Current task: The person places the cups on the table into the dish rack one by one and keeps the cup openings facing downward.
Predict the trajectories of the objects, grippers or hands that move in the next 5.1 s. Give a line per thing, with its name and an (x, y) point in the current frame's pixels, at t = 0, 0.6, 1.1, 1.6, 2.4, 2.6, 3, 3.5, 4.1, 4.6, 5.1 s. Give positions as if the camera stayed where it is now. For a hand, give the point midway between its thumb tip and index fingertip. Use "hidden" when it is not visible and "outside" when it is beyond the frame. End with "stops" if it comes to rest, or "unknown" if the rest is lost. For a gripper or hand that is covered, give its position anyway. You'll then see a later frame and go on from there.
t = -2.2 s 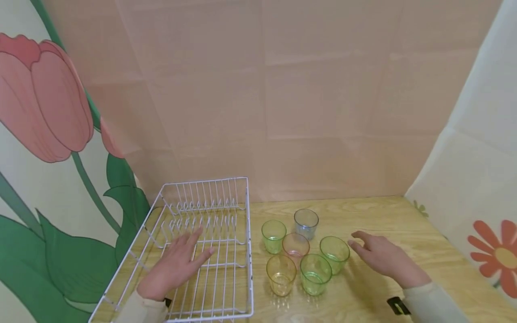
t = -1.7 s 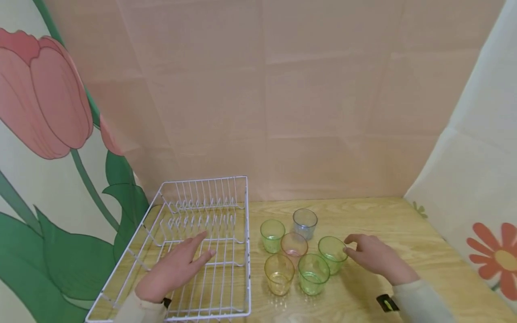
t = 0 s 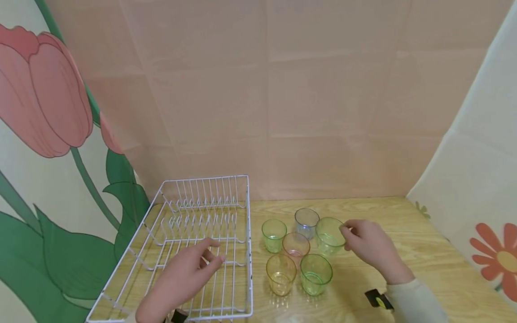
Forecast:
green transparent cup: (330, 235) (313, 235) (297, 242) (286, 247) (279, 248) (280, 248) (281, 248) (278, 242) (276, 240) stops
left hand: (240, 252) (256, 253) (270, 250) (282, 246) (282, 242) (282, 243) (284, 247) (283, 242) (277, 235) (278, 237) (279, 242)
right hand: (353, 229) (337, 227) (321, 232) (309, 239) (301, 235) (302, 232) (304, 229) (301, 231) (297, 234) stops

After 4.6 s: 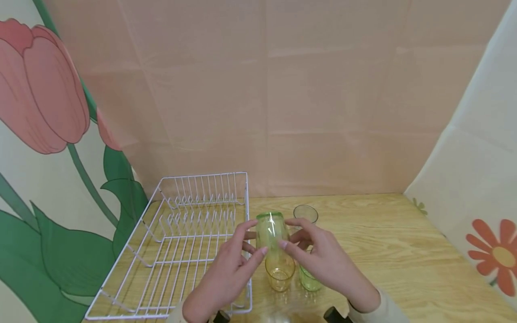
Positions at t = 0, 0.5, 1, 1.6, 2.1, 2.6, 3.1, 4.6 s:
green transparent cup: (273, 237) (273, 239) (274, 239) (272, 239) (270, 241) (270, 242) (265, 242) (211, 229)
left hand: (276, 233) (278, 239) (277, 241) (275, 236) (276, 236) (276, 236) (277, 237) (219, 218)
right hand: (293, 232) (293, 233) (290, 237) (289, 239) (287, 243) (288, 245) (283, 249) (287, 253)

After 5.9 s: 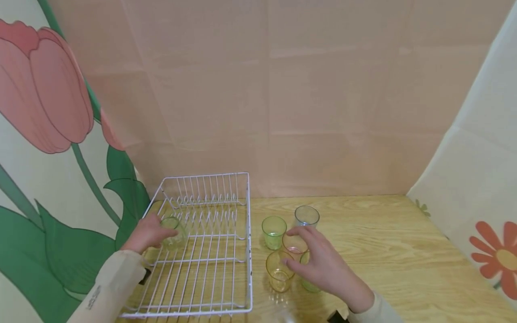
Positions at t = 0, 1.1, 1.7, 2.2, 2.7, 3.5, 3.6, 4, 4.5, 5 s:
green transparent cup: (309, 282) (309, 282) (309, 282) (309, 282) (309, 282) (309, 282) (309, 282) (310, 273) (311, 273) (304, 270)
left hand: (182, 232) (177, 238) (178, 233) (192, 214) (225, 230) (252, 254) (255, 256) (259, 257) (263, 259) (268, 260)
right hand: (298, 248) (300, 245) (300, 245) (306, 239) (319, 235) (324, 255) (323, 259) (331, 258) stops

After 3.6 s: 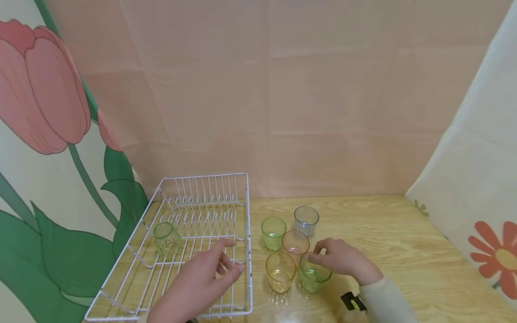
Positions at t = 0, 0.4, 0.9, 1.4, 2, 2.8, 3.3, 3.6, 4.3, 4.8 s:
green transparent cup: (315, 273) (314, 272) (315, 272) (311, 268) (304, 257) (285, 251) (282, 252) stops
left hand: (255, 256) (260, 258) (264, 260) (268, 260) (273, 259) (284, 251) (283, 253) (283, 253) (287, 256) (289, 254)
right hand: (324, 259) (331, 259) (332, 260) (333, 258) (328, 250) (312, 247) (308, 247) (305, 242) (306, 235) (303, 237)

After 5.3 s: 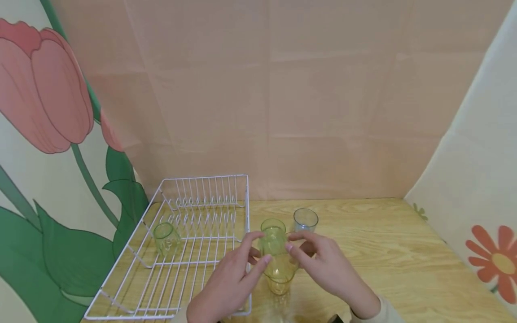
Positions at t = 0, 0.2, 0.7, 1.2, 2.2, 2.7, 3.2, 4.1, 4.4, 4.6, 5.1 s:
green transparent cup: (279, 256) (277, 254) (276, 254) (276, 254) (274, 254) (272, 253) (272, 253) (269, 254) (268, 255) stops
right hand: (298, 241) (297, 243) (297, 242) (296, 242) (291, 250) (289, 253) (288, 255) (287, 258) stops

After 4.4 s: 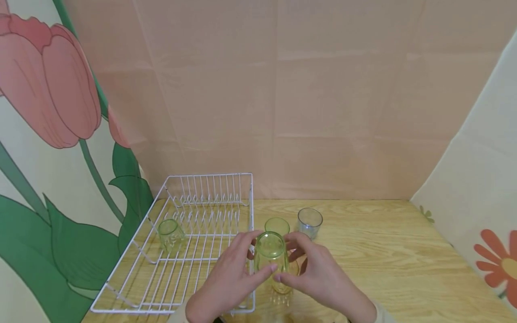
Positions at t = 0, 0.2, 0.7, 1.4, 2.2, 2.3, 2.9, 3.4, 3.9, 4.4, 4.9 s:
green transparent cup: (271, 254) (270, 253) (267, 253) (263, 252) (231, 231) (227, 228) (209, 223) (202, 227) (198, 233) stops
left hand: (284, 249) (284, 249) (281, 249) (276, 248) (242, 225) (238, 222) (219, 217) (212, 220) (206, 224) (204, 227) (203, 230)

